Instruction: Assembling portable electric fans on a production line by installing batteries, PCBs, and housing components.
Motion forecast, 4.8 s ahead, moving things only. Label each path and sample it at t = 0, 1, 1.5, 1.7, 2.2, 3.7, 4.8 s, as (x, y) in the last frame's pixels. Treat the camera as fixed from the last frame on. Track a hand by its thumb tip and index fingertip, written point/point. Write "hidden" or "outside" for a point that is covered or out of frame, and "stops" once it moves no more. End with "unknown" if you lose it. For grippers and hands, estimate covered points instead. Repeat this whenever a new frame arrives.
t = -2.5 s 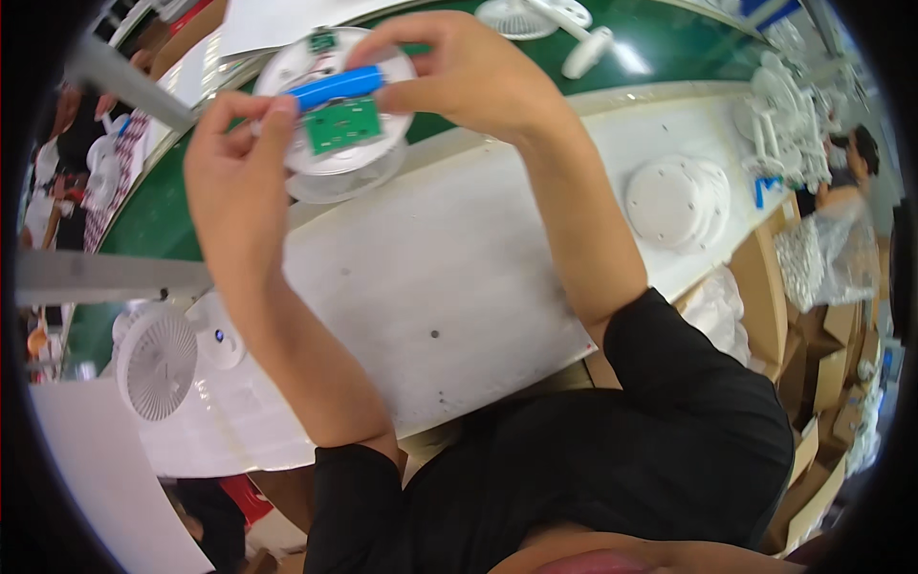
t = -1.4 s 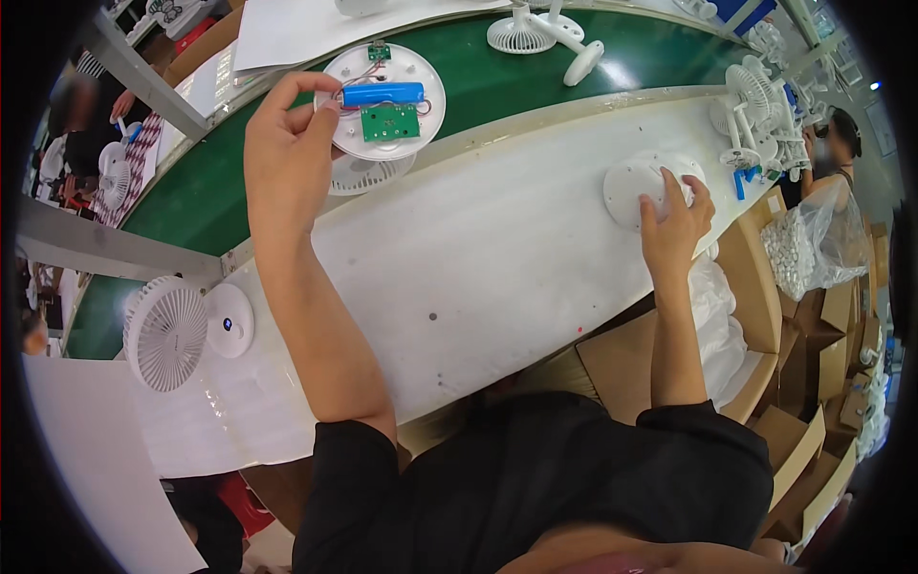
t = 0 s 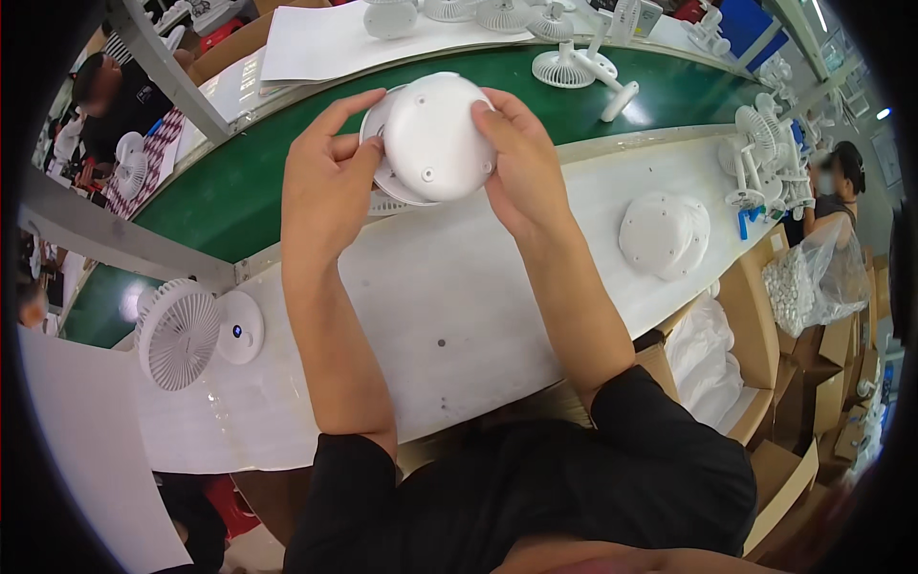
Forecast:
white portable fan: (390, 161) (402, 103) (433, 71) (420, 123) (425, 151) (410, 195) (452, 217)
round white base cover: (439, 138) (419, 89) (462, 83) (441, 175) (440, 247) (334, 304) hidden
left hand: (372, 162)/(384, 115) (364, 130)/(350, 83) (374, 144)/(369, 108) (373, 208)/(358, 159) (396, 287)/(363, 203) (237, 312)/(295, 293) (258, 279)/(343, 275)
right hand: (482, 111)/(470, 99) (462, 91)/(464, 56) (502, 104)/(509, 53) (503, 158)/(519, 89) (492, 260)/(533, 195) (364, 323)/(316, 245) (390, 323)/(344, 215)

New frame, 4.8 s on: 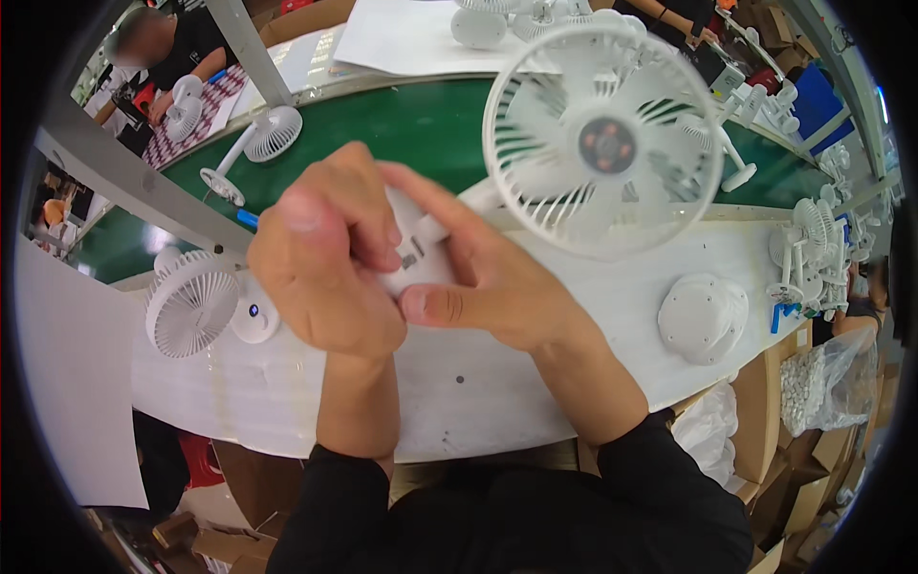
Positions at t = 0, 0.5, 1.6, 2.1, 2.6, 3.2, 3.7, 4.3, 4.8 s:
white portable fan: (509, 194) (477, 172) (281, 237) (353, 105) (441, 125) (454, 131) (533, 139) (569, 132) (569, 132)
round white base cover: hidden hidden (355, 303) (366, 202) (431, 192) (441, 176) (527, 171) (572, 160) (572, 160)
white portable fan: (251, 149) (251, 149) (251, 149) (251, 149) (251, 149) (251, 149) (251, 149) (241, 164) (110, 213)
blue cylindrical battery: (248, 218) (248, 218) (248, 218) (248, 218) (248, 218) (248, 218) (248, 218) (209, 230) (237, 245)
left hand: (253, 208)/(361, 230) (258, 205)/(359, 237) (278, 201)/(366, 228) (304, 138)/(334, 157) (414, 134)/(440, 144) (319, 147)/(325, 128) (266, 156)/(268, 140) (474, 396)/(530, 361) (379, 177)/(372, 150)
right hand: (408, 307)/(383, 176) (392, 334)/(373, 163) (392, 319)/(388, 156) (394, 266)/(363, 156) (452, 229)/(427, 121) (455, 205)/(444, 147) (551, 183)/(544, 149) (330, 163)/(331, 139) (435, 172)/(429, 150)

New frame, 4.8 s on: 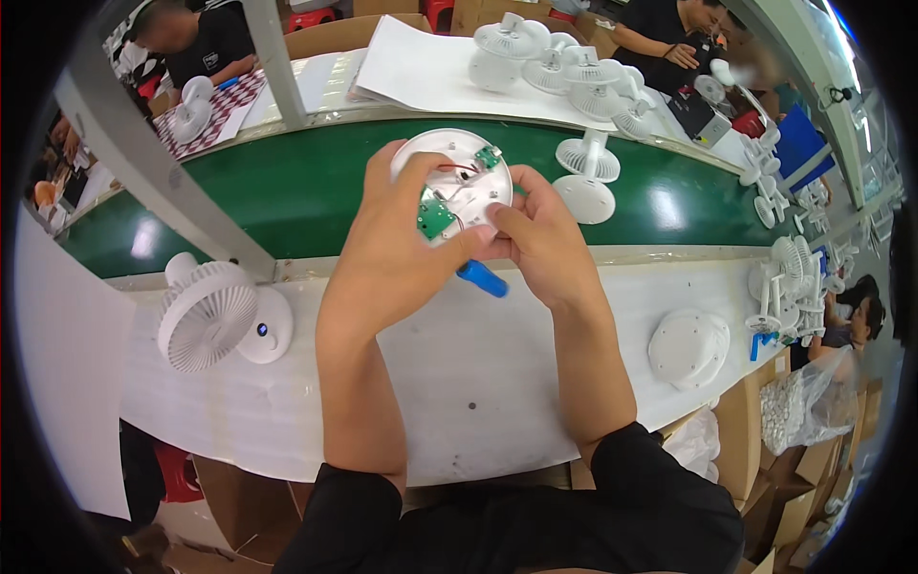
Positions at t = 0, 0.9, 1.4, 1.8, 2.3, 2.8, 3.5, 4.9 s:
white portable fan: (450, 187) (468, 212) (483, 225) (504, 241) (455, 167) (474, 166) (480, 172) (428, 162)
blue cylindrical battery: (483, 278) (505, 279) (518, 292) (547, 296) (526, 195) (529, 165) (500, 154) (456, 159)
left hand: (444, 205)/(438, 176) (458, 186)/(455, 176) (471, 203)/(481, 190) (473, 227)/(493, 216) (423, 174)/(426, 168) (462, 171)/(460, 168) (452, 172)/(454, 162) (409, 158)/(414, 132)
right hand: (490, 205)/(480, 181) (499, 192)/(493, 176) (510, 195)/(504, 179) (520, 209)/(519, 190) (541, 176)/(529, 192) (538, 160)/(533, 156) (528, 166)/(526, 146) (691, 334)/(703, 313)

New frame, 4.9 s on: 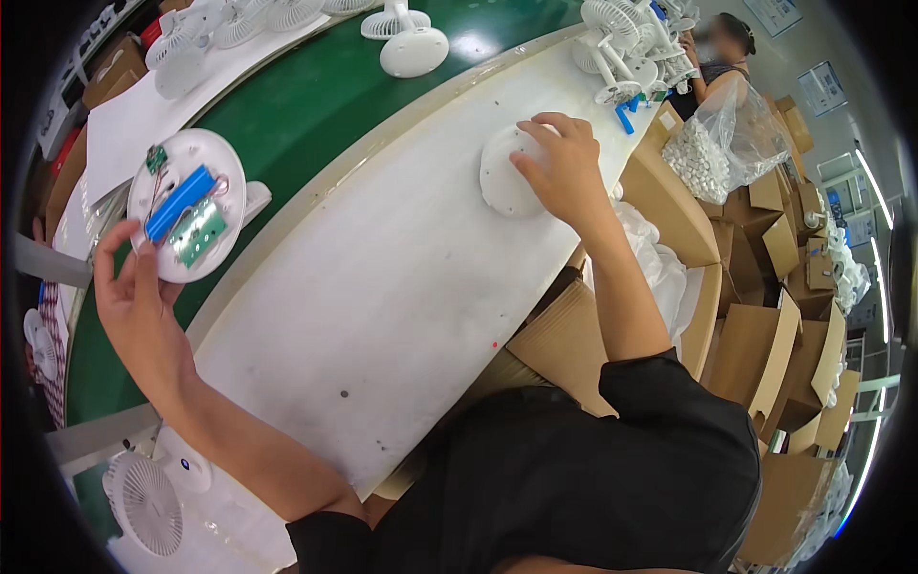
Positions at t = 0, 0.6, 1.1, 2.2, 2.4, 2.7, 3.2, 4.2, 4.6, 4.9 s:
white portable fan: (191, 205) (183, 197) (192, 205) (138, 139) (137, 141) (186, 131) (125, 222) (180, 249) (181, 246) (194, 228)
round white base cover: (516, 172) (492, 210) (202, 156) (130, 218) (134, 224) (174, 224) (163, 358) (172, 370) (176, 403) (181, 408)
left hand: (145, 245)/(136, 221) (151, 234)/(126, 203) (184, 227)/(161, 187) (167, 255)/(120, 209) (180, 269)/(121, 220) (224, 274)/(169, 213) (79, 341)/(112, 327) (73, 396)/(118, 348) (67, 396)/(111, 364) (89, 414)/(150, 361)
right hand: (522, 155)/(522, 128) (510, 222)/(495, 182) (251, 119)/(248, 84) (216, 198)/(190, 102) (217, 229)/(173, 114) (233, 254)/(192, 156) (203, 365)/(155, 318) (215, 373)/(149, 306) (220, 392)/(144, 304) (219, 385)/(157, 298)

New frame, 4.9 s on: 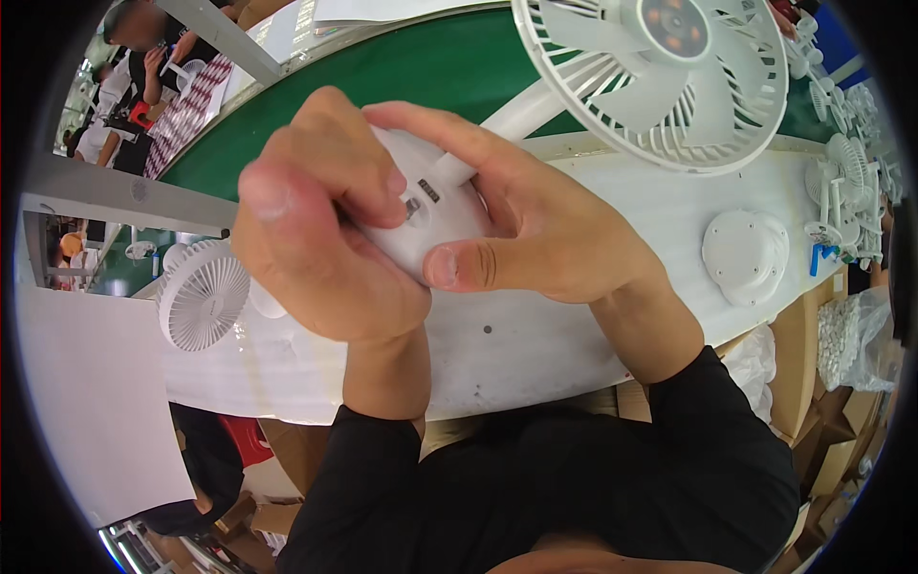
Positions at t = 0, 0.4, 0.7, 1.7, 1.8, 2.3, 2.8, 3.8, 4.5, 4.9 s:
white portable fan: (531, 122) (538, 133) (586, 127) (616, 165) (588, 145) (583, 163) (568, 148) (569, 165) (525, 137) (522, 70)
round white base cover: (366, 269) (376, 281) (376, 252) (449, 281) (454, 275) (423, 274) (429, 269) (409, 296) (408, 271) (504, 125)
left hand: (236, 208)/(379, 206) (202, 195)/(343, 207) (215, 192)/(384, 220) (260, 214)/(437, 187) (264, 253)/(441, 203) (249, 197)/(414, 217) (234, 227)/(413, 229) (261, 230)/(417, 203) (257, 252)/(385, 223) (388, 90)/(427, 90)
right hand: (427, 275)/(387, 138) (437, 319)/(374, 146) (439, 325)/(393, 107) (483, 366)/(458, 83) (489, 348)/(449, 83) (490, 329)/(421, 94) (490, 314)/(415, 110) (466, 305)/(355, 148) (482, 291)/(449, 69) (528, 162)/(505, 99)

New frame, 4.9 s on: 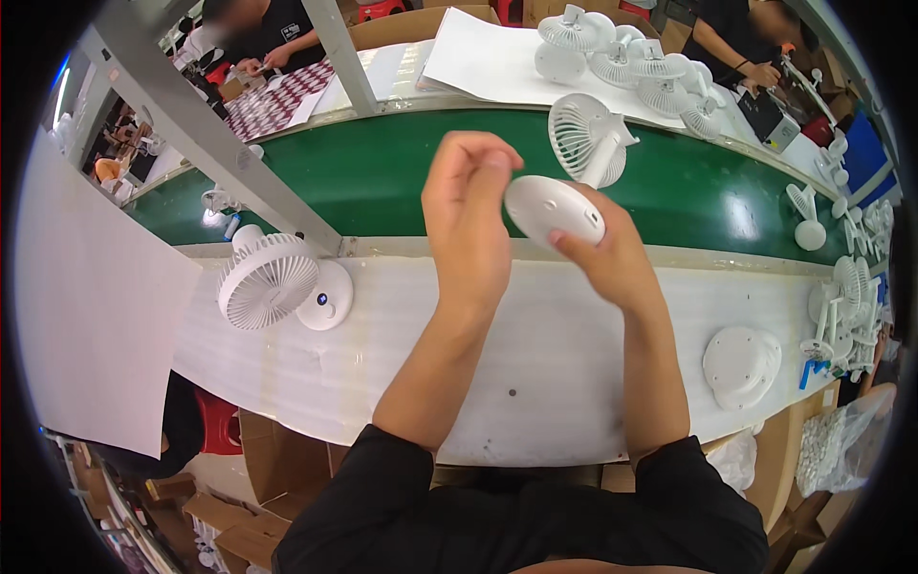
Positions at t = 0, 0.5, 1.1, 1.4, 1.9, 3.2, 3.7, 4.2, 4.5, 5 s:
white portable fan: (577, 172) (717, 237) (847, 298) stops
round white base cover: (552, 212) (622, 210) (649, 230) stops
white portable fan: hidden hidden (822, 308) (848, 301) (754, 220) (713, 326) (752, 354) (734, 353) (720, 349) (695, 342)
left hand: (482, 163)/(510, 172) (487, 203)/(499, 203) (488, 250)/(502, 256) (479, 215)/(492, 220) (673, 275)/(685, 193) (705, 319)/(697, 319) (741, 324)/(747, 302) (727, 316)/(739, 295) (699, 310)/(715, 301) (674, 332)/(689, 328)
right hand: (562, 248)/(556, 192) (661, 197)/(663, 175) (816, 308)/(828, 307) (856, 289)/(862, 294) (812, 191)/(795, 175) (738, 321)/(748, 292) (771, 317)/(778, 295) (752, 303)/(757, 279) (739, 315)/(737, 306) (717, 311)/(707, 312)

